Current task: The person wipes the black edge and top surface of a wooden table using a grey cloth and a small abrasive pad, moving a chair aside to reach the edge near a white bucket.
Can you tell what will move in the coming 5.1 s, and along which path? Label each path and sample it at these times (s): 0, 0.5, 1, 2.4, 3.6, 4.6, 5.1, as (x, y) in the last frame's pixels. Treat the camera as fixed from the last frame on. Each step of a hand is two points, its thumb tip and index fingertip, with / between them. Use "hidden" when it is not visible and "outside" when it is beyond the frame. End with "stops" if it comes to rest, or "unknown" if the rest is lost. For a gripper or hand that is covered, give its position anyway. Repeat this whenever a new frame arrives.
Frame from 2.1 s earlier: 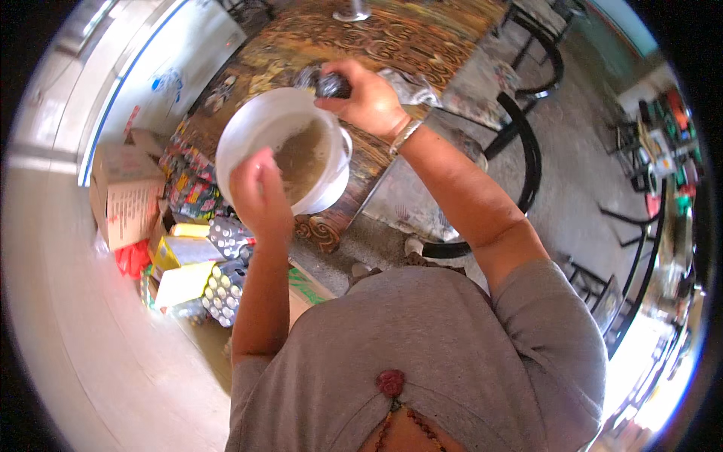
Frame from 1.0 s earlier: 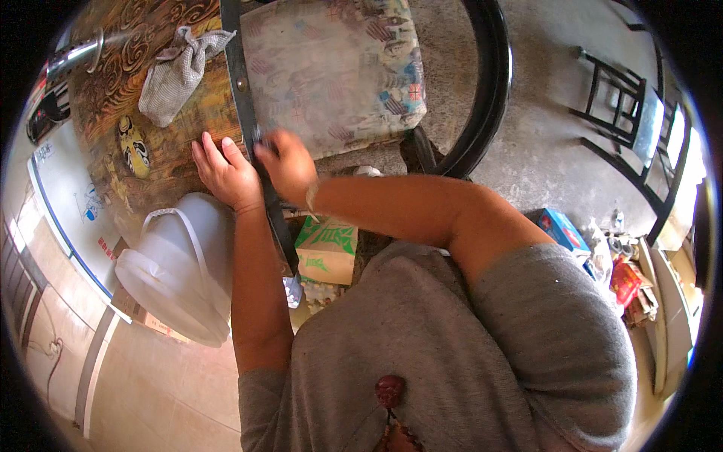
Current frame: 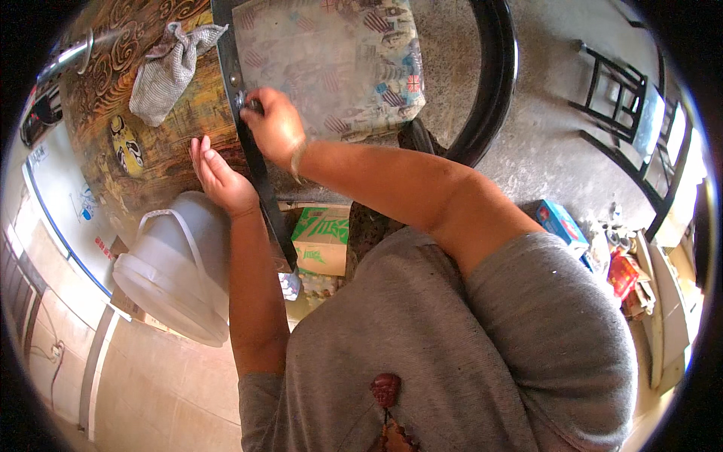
steel wool scouring pad: (250, 104) (277, 184) (285, 152) outside (659, 196) (670, 171) (278, 98)
black chair with curved backrest and patterned seat: (337, 70) (337, 70) (337, 70) (341, 65) (538, 78) (532, 83) (540, 90)
left hand: (208, 151)/(205, 137) (209, 159)/(206, 141) (212, 152)/(206, 141) (353, 177)/(356, 181) (575, 214)/(563, 206) (312, 146)/(312, 141) (233, 166)/(226, 158)
right hand: (245, 125)/(252, 114) (275, 188)/(274, 173) (289, 166)/(282, 148) outside (665, 192)/(658, 174) (675, 170)/(673, 158) (292, 84)/(292, 75)

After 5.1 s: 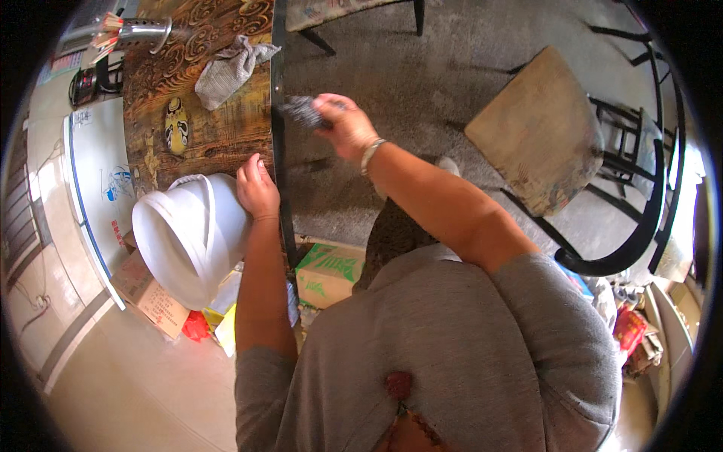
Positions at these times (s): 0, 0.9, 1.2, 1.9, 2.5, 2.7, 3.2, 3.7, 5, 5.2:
steel wool scouring pad: (305, 111) (290, 187) (284, 133) (281, 103) (283, 159) (287, 206) (290, 226) (287, 222) (285, 112) (287, 174)
right hand: (317, 101)/(319, 97) (285, 195)/(293, 173) (280, 148)/(287, 134) (277, 111)/(287, 95) (282, 170)/(285, 151) (289, 220)/(286, 199) (291, 237)/(292, 221) (288, 237)/(289, 221) (281, 121)/(289, 110) (284, 172)/(288, 160)

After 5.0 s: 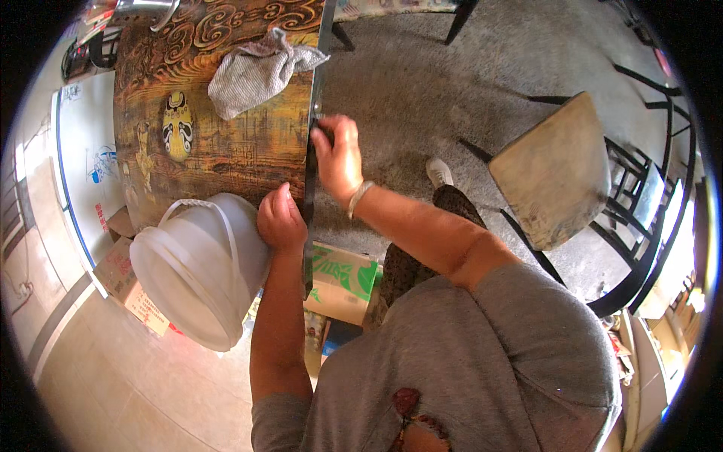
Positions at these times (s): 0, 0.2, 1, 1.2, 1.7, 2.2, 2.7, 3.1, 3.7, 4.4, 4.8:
steel wool scouring pad: (321, 129) (315, 201) (310, 177) (310, 172) (315, 158) (317, 85) (322, 100) (320, 78) (325, 69) (328, 76) (338, 11)
right hand: (314, 139)/(325, 127) (311, 198)/(318, 186) (307, 197)/(317, 166) (308, 187)/(313, 157) (312, 172)/(319, 151) (309, 95)/(322, 72) (313, 108)/(321, 91) (315, 83)/(325, 70) (321, 77)/(325, 63) (320, 78)/(331, 64) (329, 12)/(336, 6)

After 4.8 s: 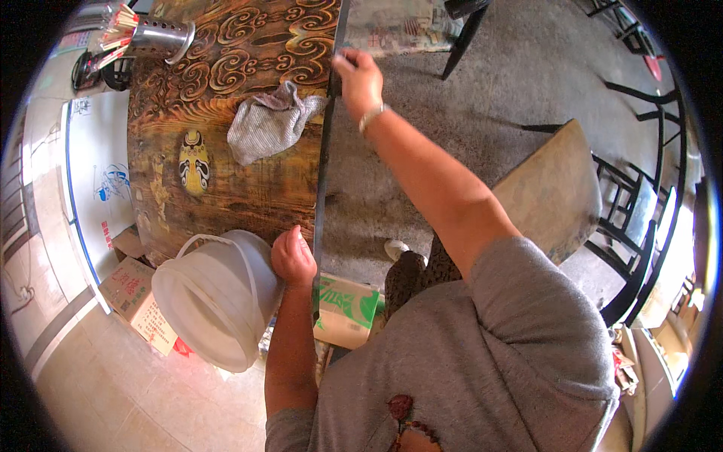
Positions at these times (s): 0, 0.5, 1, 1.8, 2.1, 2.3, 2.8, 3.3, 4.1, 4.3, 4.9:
steel wool scouring pad: (341, 61) (338, 82) (338, 75) (334, 158) (321, 250) (318, 277) (323, 253) (324, 258) (323, 245) (331, 195) (324, 193)
left hand: (301, 236)/(295, 224) (300, 236)/(295, 226) (299, 236)/(296, 226) (296, 235)/(293, 224) (298, 230)/(295, 220) (297, 227)/(296, 217) (301, 227)/(301, 220) (298, 309)/(291, 304) (289, 296)/(284, 300) stops
right hand: (333, 62)/(340, 55) (333, 79)/(340, 75) (333, 78)/(340, 70) (323, 174)/(342, 146) (318, 265)/(323, 237) (321, 296)/(320, 272) (318, 268)/(326, 245) (321, 266)/(326, 247) (316, 254)/(329, 233) (327, 198)/(337, 184) (313, 202)/(331, 182)

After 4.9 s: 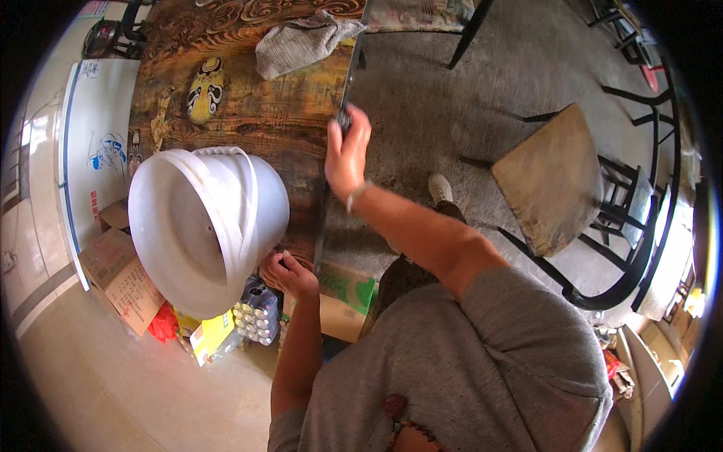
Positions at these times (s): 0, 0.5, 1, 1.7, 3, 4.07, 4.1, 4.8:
steel wool scouring pad: (343, 121) (346, 114) (336, 129) (334, 143) (329, 183) (341, 111) (342, 99) (335, 155)
right hand: (331, 128)/(351, 111) (335, 123)/(355, 104) (320, 141)/(354, 111) (329, 156)/(344, 131) (321, 199)/(342, 168) (322, 123)/(357, 102) (326, 102)/(362, 88) (311, 162)/(346, 143)

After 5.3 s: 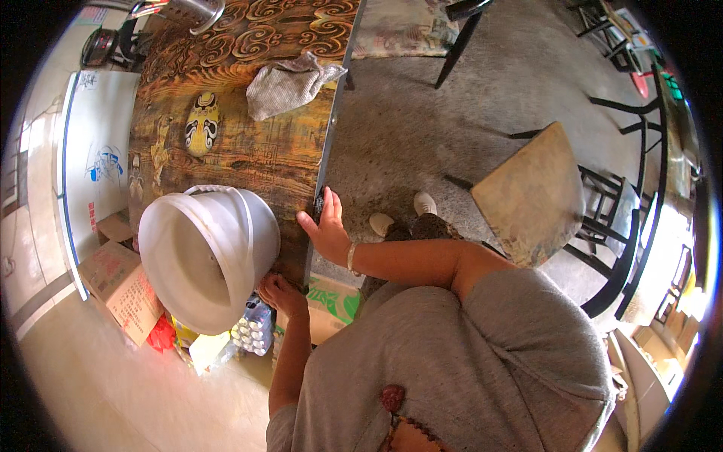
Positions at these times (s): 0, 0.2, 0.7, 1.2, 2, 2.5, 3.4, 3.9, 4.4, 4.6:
steel wool scouring pad: (320, 202) (333, 144) (346, 100) (343, 85) (357, 24) (362, 4) (345, 72) (356, 24) (347, 58) (372, 2)
grey cloth: (288, 86) (288, 86) (288, 86) (280, 85) (270, 76) stops
left hand: (278, 277)/(274, 276) (280, 276)/(275, 276) (311, 258)/(308, 258) (327, 90)/(310, 71) (313, 74)/(302, 64) stops
right hand: (299, 212)/(330, 184) (313, 145)/(347, 132) (350, 86)/(361, 87) (341, 90)/(351, 77) (352, 27)/(365, 20) (357, 2)/(375, 0) (346, 67)/(348, 67) (347, 28)/(369, 17) (350, 60)/(357, 49) outside

